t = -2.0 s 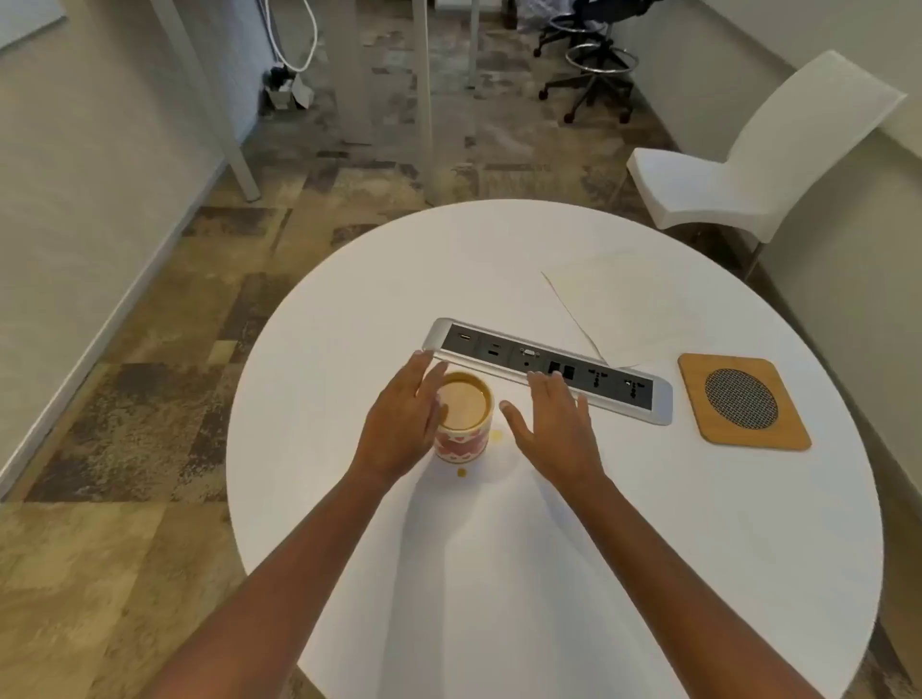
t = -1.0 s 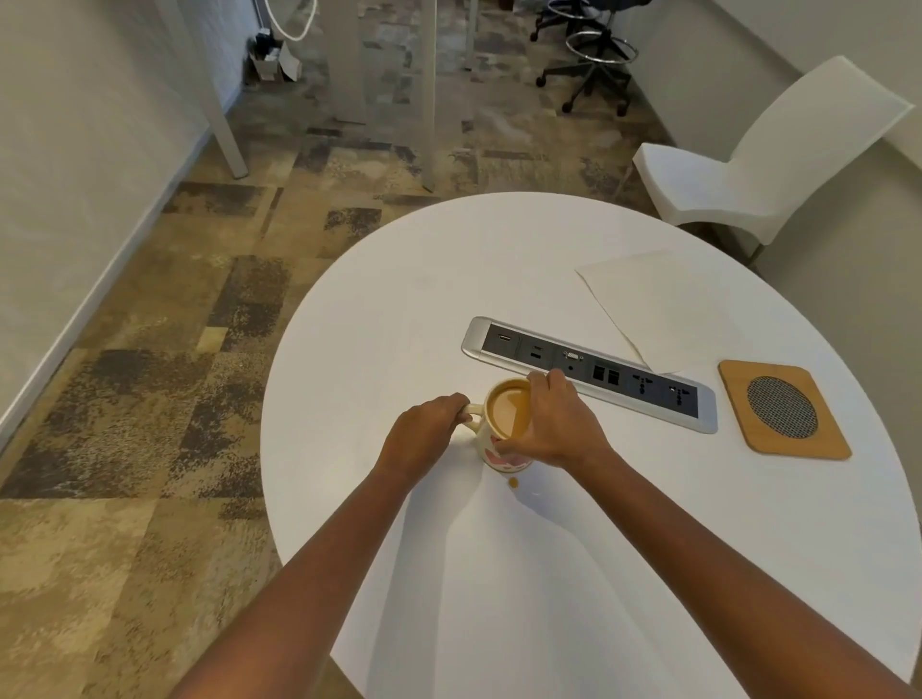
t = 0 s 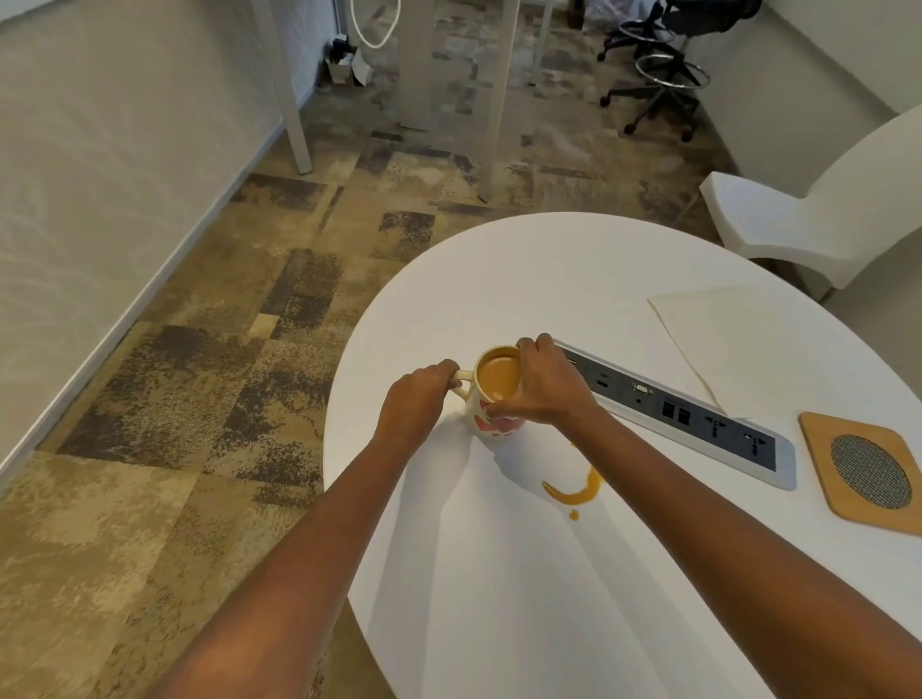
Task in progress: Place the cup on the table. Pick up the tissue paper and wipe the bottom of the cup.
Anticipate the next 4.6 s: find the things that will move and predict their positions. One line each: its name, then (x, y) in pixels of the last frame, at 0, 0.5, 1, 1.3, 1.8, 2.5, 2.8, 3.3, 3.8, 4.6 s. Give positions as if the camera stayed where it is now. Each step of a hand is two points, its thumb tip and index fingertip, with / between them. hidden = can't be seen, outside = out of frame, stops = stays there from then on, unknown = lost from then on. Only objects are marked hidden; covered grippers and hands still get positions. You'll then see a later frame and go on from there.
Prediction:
white tissue paper: (732, 347) (732, 347) (732, 347) (732, 347) (732, 347) (732, 347) (732, 347) (732, 347) (733, 343) (777, 337)
left hand: (447, 374)/(450, 372) (436, 366)/(439, 365) (443, 393)/(434, 359) (469, 427)/(440, 394) (630, 459)/(598, 419) (738, 411)/(724, 388) (733, 401)/(715, 383) (733, 393)/(721, 375) (714, 379)/(712, 376) (767, 332)/(761, 329)
right hand: (480, 408)/(513, 347) (466, 397)/(500, 340) (479, 405)/(517, 339) (560, 422)/(594, 381) (718, 461)/(713, 442) (758, 426)/(757, 400) (750, 427)/(743, 402) (750, 424)/(744, 401) (750, 426)/(744, 402) (771, 415)/(764, 387)

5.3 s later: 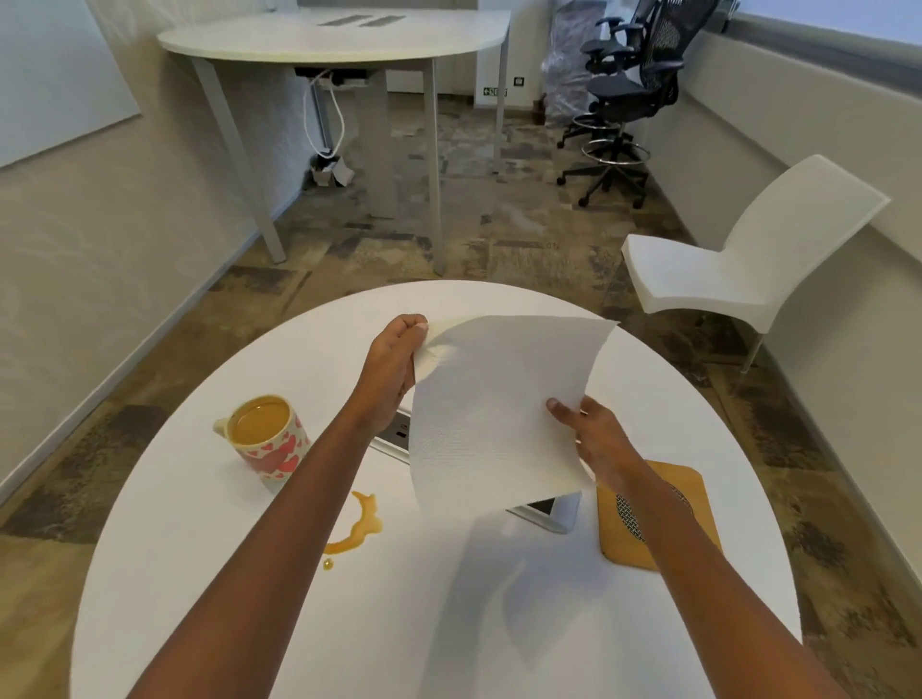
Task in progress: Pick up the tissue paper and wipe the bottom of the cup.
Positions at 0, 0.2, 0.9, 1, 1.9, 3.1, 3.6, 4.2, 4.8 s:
white tissue paper: (501, 411) (472, 411) (418, 480) (411, 481) (391, 505) (362, 467) (360, 512) (361, 481) (362, 400)
left hand: (422, 322)/(436, 325) (372, 336)/(405, 354) (320, 442)/(326, 437) (313, 446)/(316, 439) (291, 471)/(298, 455) (308, 444)/(324, 434) (290, 483)/(288, 479) (291, 471)/(312, 458) (223, 384)/(244, 381)
right hand: (546, 402)/(545, 396) (524, 419)/(521, 410) (482, 453)/(460, 448) (476, 456)/(457, 451) (424, 475)/(403, 474) (330, 472)/(342, 452) (365, 496)/(324, 494) (339, 455)/(313, 446) (323, 392)/(321, 385)

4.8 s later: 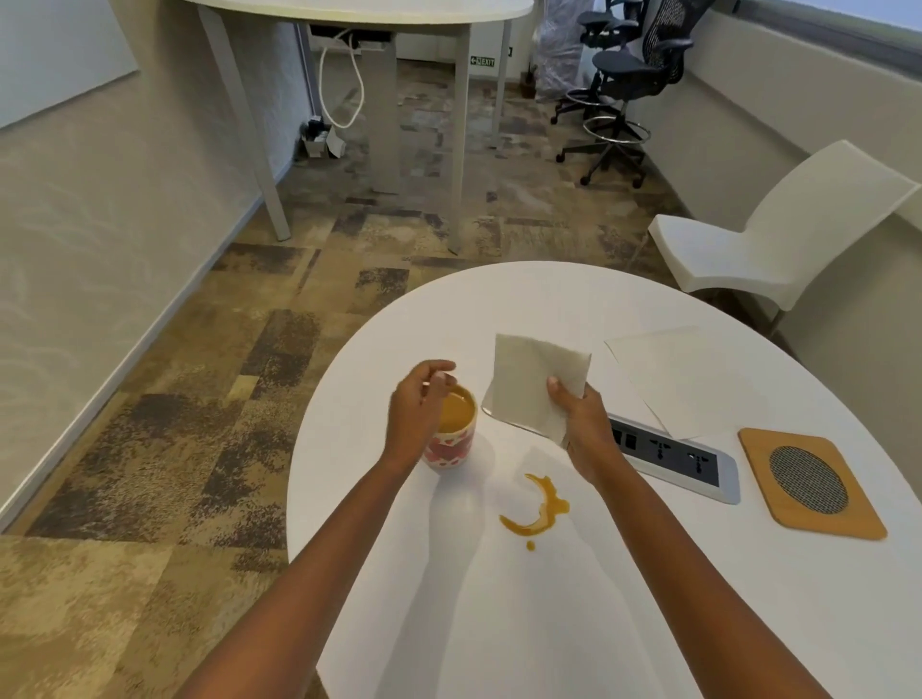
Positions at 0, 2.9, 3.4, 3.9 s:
white tissue paper: (534, 385) hidden (433, 436) (480, 406)
left hand: (437, 372)/(449, 369) (396, 416)/(404, 425) (382, 418)/(401, 425) (383, 416)/(401, 424)

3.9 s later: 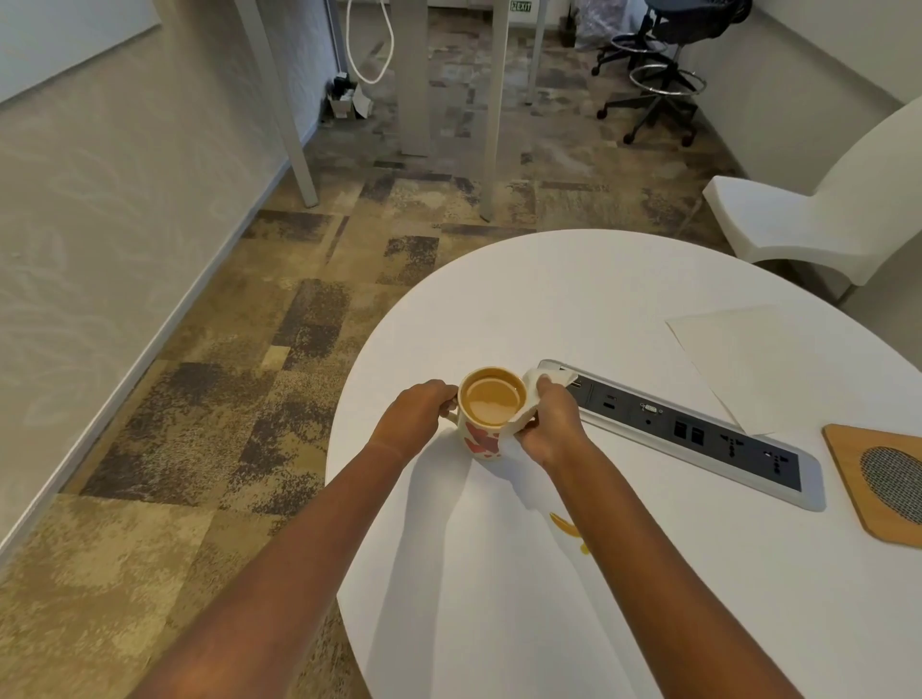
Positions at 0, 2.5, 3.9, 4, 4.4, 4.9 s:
white tissue paper: (536, 395) (452, 451) (566, 484) (568, 485) (559, 485) (554, 478)
left hand: (428, 404)/(447, 413) (431, 406)/(449, 416) (454, 377)/(437, 406) (452, 378)/(436, 405) (451, 376)/(446, 403) (458, 362)/(456, 388)
right hand: (532, 378)/(516, 377) (442, 461)/(447, 447) (584, 486)/(582, 470) (587, 485)/(585, 472) (577, 486)/(576, 472) (572, 478)/(581, 467)

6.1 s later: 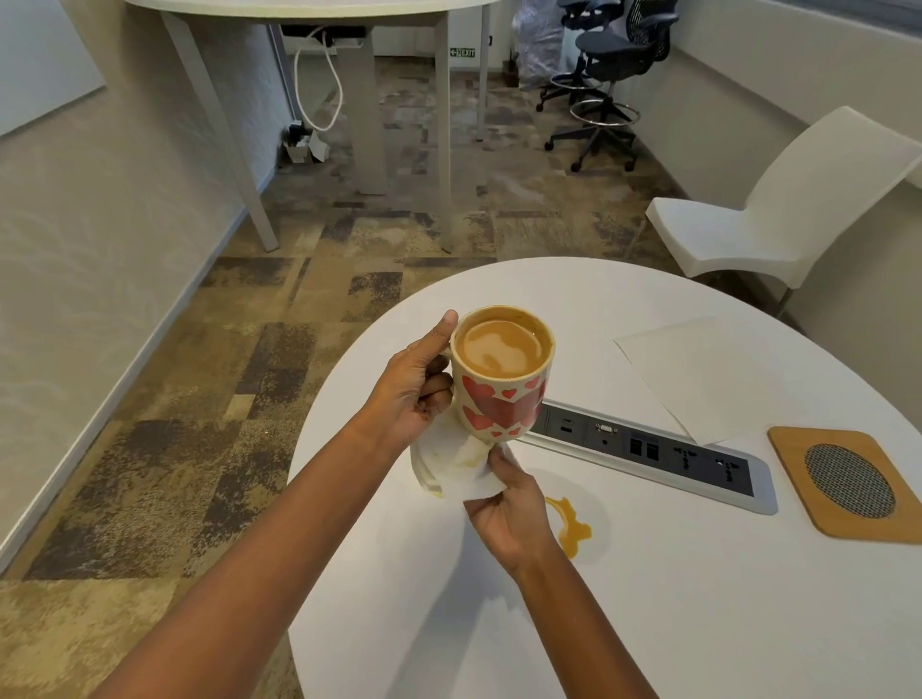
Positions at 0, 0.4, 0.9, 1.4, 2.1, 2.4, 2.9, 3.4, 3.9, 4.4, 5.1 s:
mug with red hearts: (500, 373) (496, 383) (493, 392) (510, 398) (505, 399) (498, 396) (487, 406) (468, 430) (421, 426) (402, 412) (423, 403)
white tissue paper: (455, 458) (483, 490) (518, 493) (502, 478) (449, 485) (447, 506) (540, 511) (539, 469) (533, 390) (480, 442) (460, 483)
left hand: (452, 316)/(446, 346) (450, 325)/(437, 357) (447, 335)/(439, 372) (465, 344)/(460, 378) (456, 339)/(448, 370) (450, 337)/(445, 373) (445, 351)/(430, 390) (425, 381)/(416, 413) (376, 387)/(377, 416) (361, 382)/(361, 399) (386, 372)/(387, 384)
right hand: (482, 447)/(474, 426) (514, 461)/(498, 445) (544, 454)/(530, 447) (532, 434)/(523, 415) (473, 454)/(468, 439) (467, 480)/(455, 460) (538, 484)/(520, 472) (538, 429)/(521, 420) (544, 388)/(533, 365) (447, 450)/(451, 421) (433, 516)/(422, 475)

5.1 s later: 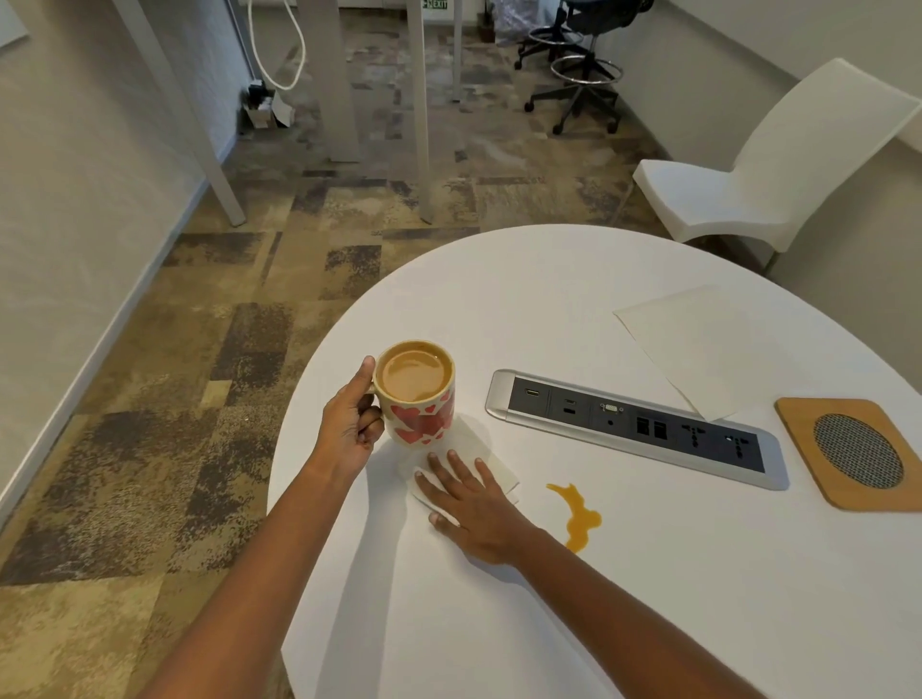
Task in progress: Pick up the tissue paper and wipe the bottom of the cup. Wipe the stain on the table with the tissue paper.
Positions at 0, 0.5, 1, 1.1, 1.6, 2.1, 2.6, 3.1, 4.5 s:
mug with red hearts: (416, 392) (438, 400) (449, 406) (452, 408) stops
white tissue paper: (460, 474) (459, 502) (463, 508) (464, 508) (465, 513) (502, 564) (601, 518) (697, 465) (574, 531)
left hand: (373, 360)/(375, 372) (394, 373)/(392, 397) (408, 379)/(405, 403) (412, 380)/(407, 405) (417, 385)/(410, 417) (395, 384)/(411, 402) (420, 479)/(407, 496) (461, 535)/(449, 495) (464, 533)/(454, 494)
right hand: (432, 512)/(418, 467) (441, 541)/(421, 502) (447, 552)/(425, 516) (448, 553)/(425, 517) (451, 557)/(426, 526) (499, 554)/(472, 528) (656, 496)/(608, 488) (705, 485)/(696, 448) (552, 569)/(532, 522)

